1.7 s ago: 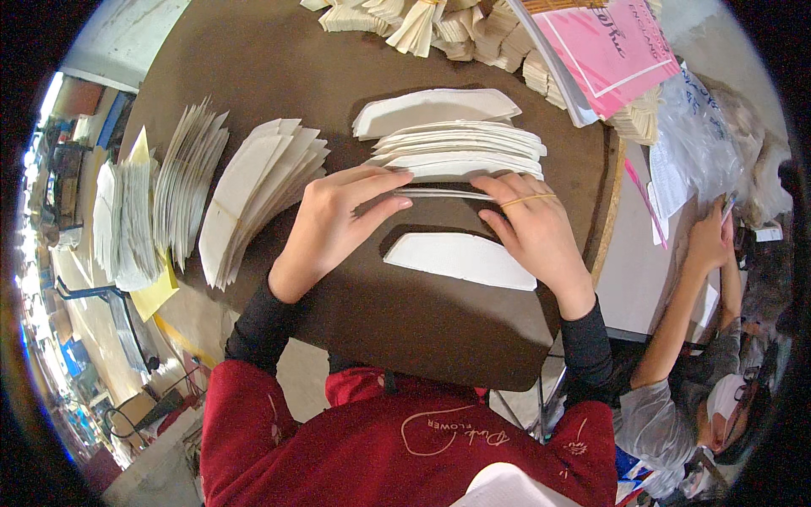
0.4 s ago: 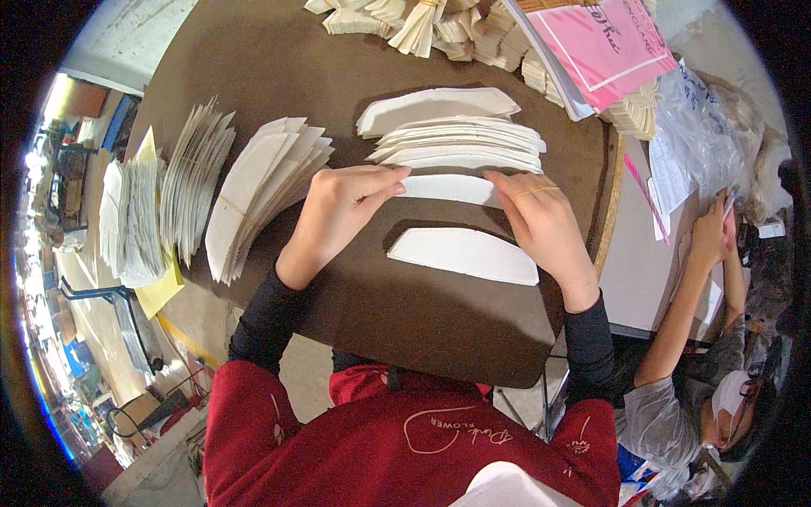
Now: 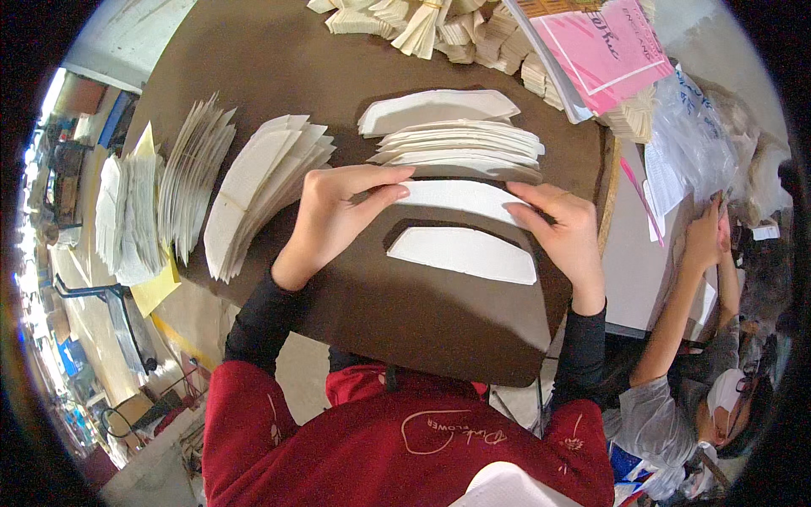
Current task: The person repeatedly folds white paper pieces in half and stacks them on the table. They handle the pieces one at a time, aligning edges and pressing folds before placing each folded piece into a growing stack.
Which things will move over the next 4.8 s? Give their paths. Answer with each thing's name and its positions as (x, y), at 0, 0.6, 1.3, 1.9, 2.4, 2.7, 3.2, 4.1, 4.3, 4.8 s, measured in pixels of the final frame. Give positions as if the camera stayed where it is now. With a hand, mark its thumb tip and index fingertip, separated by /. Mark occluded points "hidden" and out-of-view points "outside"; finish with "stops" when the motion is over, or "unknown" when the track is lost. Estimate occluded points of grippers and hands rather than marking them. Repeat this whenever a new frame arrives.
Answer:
thin stack of white curved pieces: (459, 196) (465, 249) stops
thin stack of white curved pieces: (459, 162) (459, 162) (459, 162) (459, 162) (459, 162) (462, 166) (457, 193) (467, 198) (468, 195) (473, 225)
left hand: (399, 193)/(403, 178) (413, 238)/(415, 228) (427, 267)/(439, 240) (423, 266)/(438, 236) (422, 246)/(433, 205) (416, 208)/(426, 166) (416, 209)/(417, 193) (425, 209)/(433, 187) (416, 200)/(431, 181) (420, 214)/(433, 208)
right hand: (518, 209)/(515, 189) (530, 266)/(530, 250) (504, 285)/(515, 242) (500, 286)/(507, 248) (518, 245)/(521, 203) (512, 187)/(511, 164) (501, 216)/(494, 195) (521, 214)/(519, 178) (516, 221)/(516, 181) (526, 222)/(520, 199)

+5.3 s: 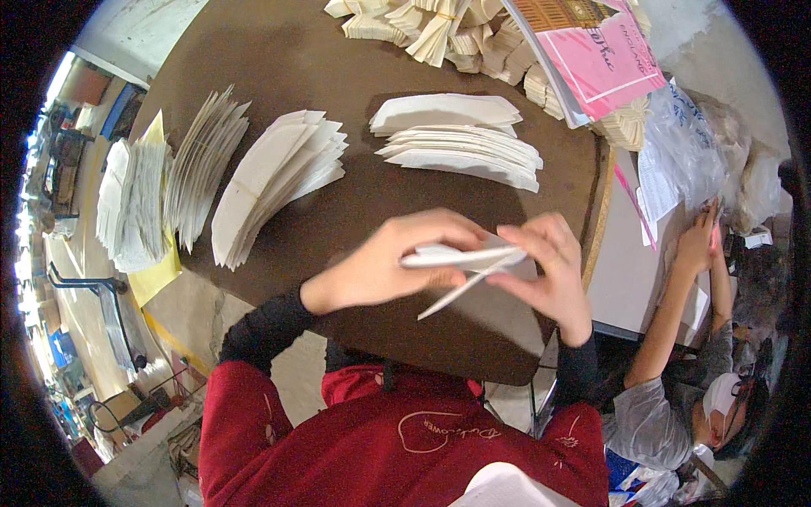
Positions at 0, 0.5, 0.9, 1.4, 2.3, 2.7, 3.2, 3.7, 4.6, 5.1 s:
thin stack of white curved pieces: (461, 256) (443, 327) (486, 319) (466, 313) (469, 322) (468, 318) (468, 314) (460, 318) stops
white curved piece: (466, 286) (459, 349) (610, 328) (680, 352) hidden hidden hidden hidden hidden hidden
left hand: (464, 294)/(476, 248) (447, 342)/(452, 323) (431, 312)/(435, 287) (416, 307)/(425, 287) (423, 315)/(433, 307) (422, 312)/(426, 306) (433, 322)/(434, 313) (437, 342)/(441, 316) (421, 317)/(435, 294) (427, 322)/(435, 306)
right hand: (493, 278)/(497, 233) (466, 366)/(484, 319) (595, 367)/(604, 279) (691, 395)/(702, 317) (493, 324)/(497, 313) (489, 318)/(496, 305) (487, 320)/(495, 296) (467, 340)/(476, 333) (475, 310)/(478, 300) (473, 311)/(480, 300)

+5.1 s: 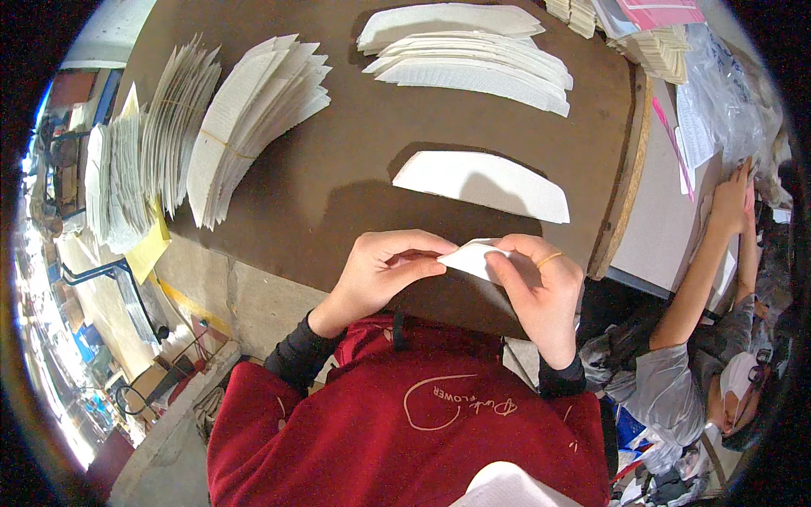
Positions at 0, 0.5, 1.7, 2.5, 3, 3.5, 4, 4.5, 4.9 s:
thin stack of white curved pieces: (479, 260) (509, 258) (489, 276) (480, 259) (468, 269) (487, 183) stops
left hand: (439, 269)/(448, 250) (446, 278)/(460, 265) (438, 263)/(455, 247) (412, 247)/(420, 233) (405, 256)/(412, 250) (411, 173)/(419, 149) (437, 203)/(464, 167) (435, 180)/(464, 120) (428, 100)/(439, 68)
right hand: (492, 257)/(501, 244) (488, 273)/(475, 253) (490, 267)/(494, 245) (499, 271)/(517, 233) (521, 287)/(507, 266) (550, 198)/(550, 172) (524, 223)/(529, 172) (553, 187)/(561, 131) (529, 119)/(528, 85)

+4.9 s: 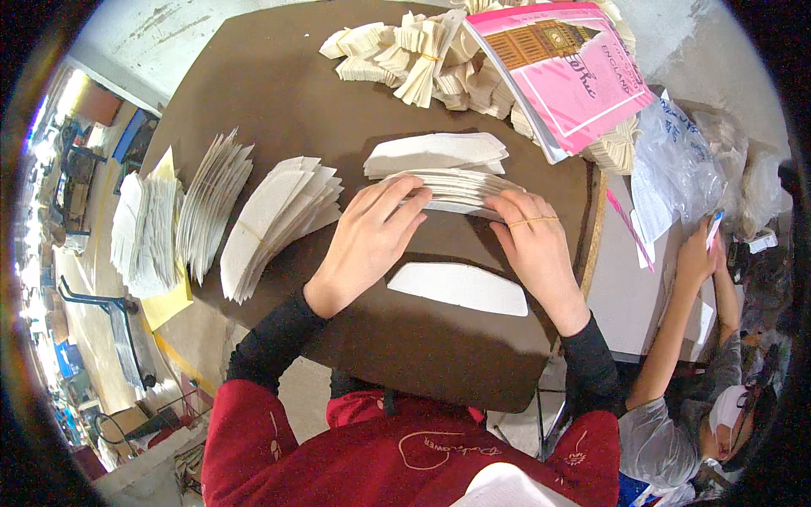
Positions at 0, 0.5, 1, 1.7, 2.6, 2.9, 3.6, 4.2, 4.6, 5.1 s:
bunch of white curved pieces: (454, 200) (450, 216) (513, 237) (442, 360) (444, 378) (454, 385) (477, 348) (445, 324) (306, 255) (459, 354)
white curved piece: hidden hidden hidden hidden (472, 364) (478, 399) (485, 440) (482, 432) (542, 463) (500, 378)
left hand: (416, 220)/(425, 195) (422, 229)/(424, 194) (427, 327)/(434, 205) (437, 343)/(449, 332) (456, 351)/(454, 362) (462, 354)/(459, 368) (456, 314)/(462, 330) (399, 279)/(413, 306) (254, 220)/(274, 204) (465, 311)/(465, 305)
right hand: (496, 230)/(494, 203) (495, 236)/(494, 220) (557, 257)/(549, 254) (464, 350)/(482, 327) (472, 372)/(475, 379) (463, 408)/(466, 419) (477, 487)/(500, 503) (505, 496)/outside outside (527, 345)/(539, 321)

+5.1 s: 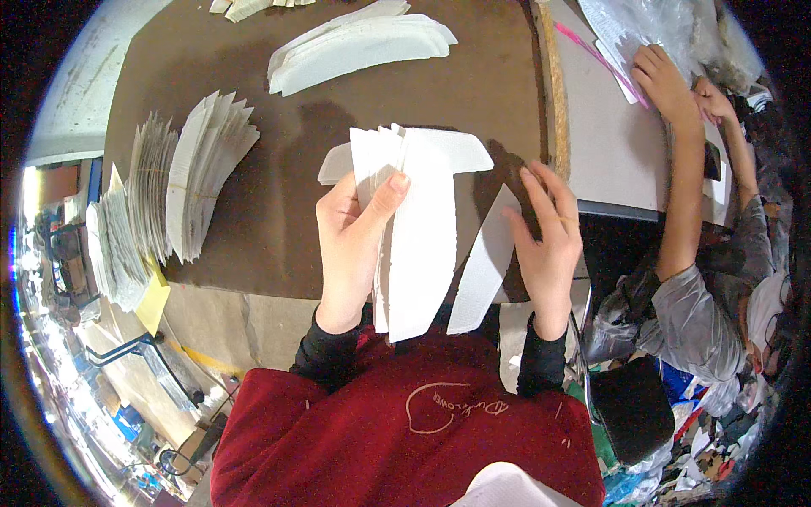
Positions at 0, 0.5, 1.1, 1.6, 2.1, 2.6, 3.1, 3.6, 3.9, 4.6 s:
bunch of white curved pieces: (412, 234) (413, 227) (419, 235) (456, 261) (384, 223) (449, 257) (465, 281) (411, 230) (478, 264) (475, 294)
white curved piece: (487, 260) (494, 235) hidden hidden hidden hidden hidden hidden hidden hidden
white curved piece: hidden (517, 354) (485, 262) (517, 211) (517, 211) hidden hidden hidden hidden hidden
white curved piece: hidden hidden hidden (467, 278) (504, 298) (497, 257) (497, 257) (497, 257) (497, 257) hidden
white curved piece: hidden hidden hidden hidden hidden hidden hidden (500, 419) (483, 334) (506, 256)
left hand: (398, 176)/(405, 174) (391, 166)/(405, 172) (397, 180)/(412, 182) (463, 222)/(469, 228) (347, 164)/(390, 166) (438, 210)/(458, 233) (478, 248)/(475, 262) (380, 171)/(409, 198) (458, 234)/(464, 262) (491, 260)/(488, 268)
right hand: (515, 216)/(519, 181) (511, 328)/(514, 300) (500, 265)/(512, 246) (500, 258)/(513, 234) (547, 264)/(551, 250) (506, 251)/(532, 211) (478, 271)/(514, 234) (576, 429)/(578, 428) (504, 297)/(522, 276) (499, 271)/(523, 252)

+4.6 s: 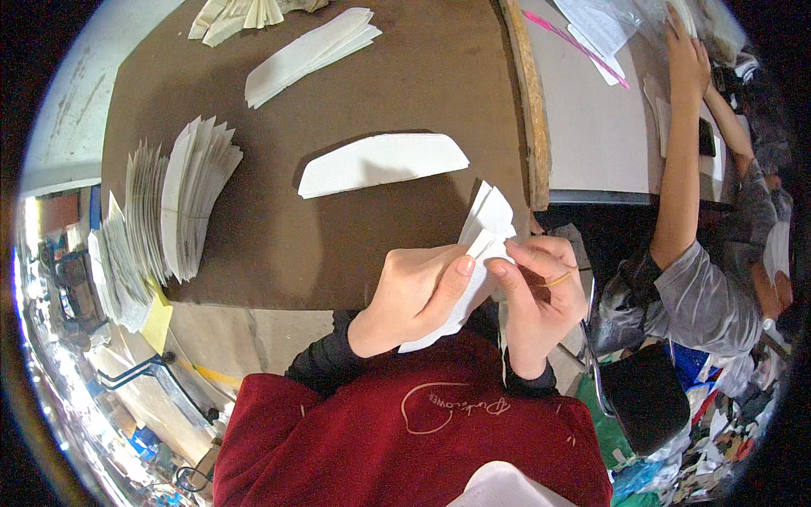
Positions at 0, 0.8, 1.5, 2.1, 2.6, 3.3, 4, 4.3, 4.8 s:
bunch of white curved pieces: (459, 294) (420, 239) (366, 239) (459, 269) (449, 316) (445, 317) (345, 268) (408, 283) (447, 308)
white curved piece: hidden (453, 343) (580, 336) (489, 223) (489, 223) (489, 223) hidden hidden hidden
white curved piece: hidden hidden hidden hidden (490, 283) (467, 326) (461, 271) (472, 265) (472, 265)
left hand: (469, 260)/(471, 268) (384, 194)/(391, 227) (290, 203)/(321, 187) (446, 240)/(466, 241) (475, 274)/(499, 267) (471, 281)/(501, 264) (278, 203)/(381, 164) (385, 223)/(457, 221) (454, 275)/(478, 241)
right hand: (483, 269)/(505, 249) (477, 394)/(494, 388) (636, 302)/(653, 251) (489, 275)/(512, 235) (464, 314)/(470, 318) (460, 346)/(466, 347) (488, 225)/(498, 195) (483, 265)/(500, 225) (464, 290)/(484, 287)

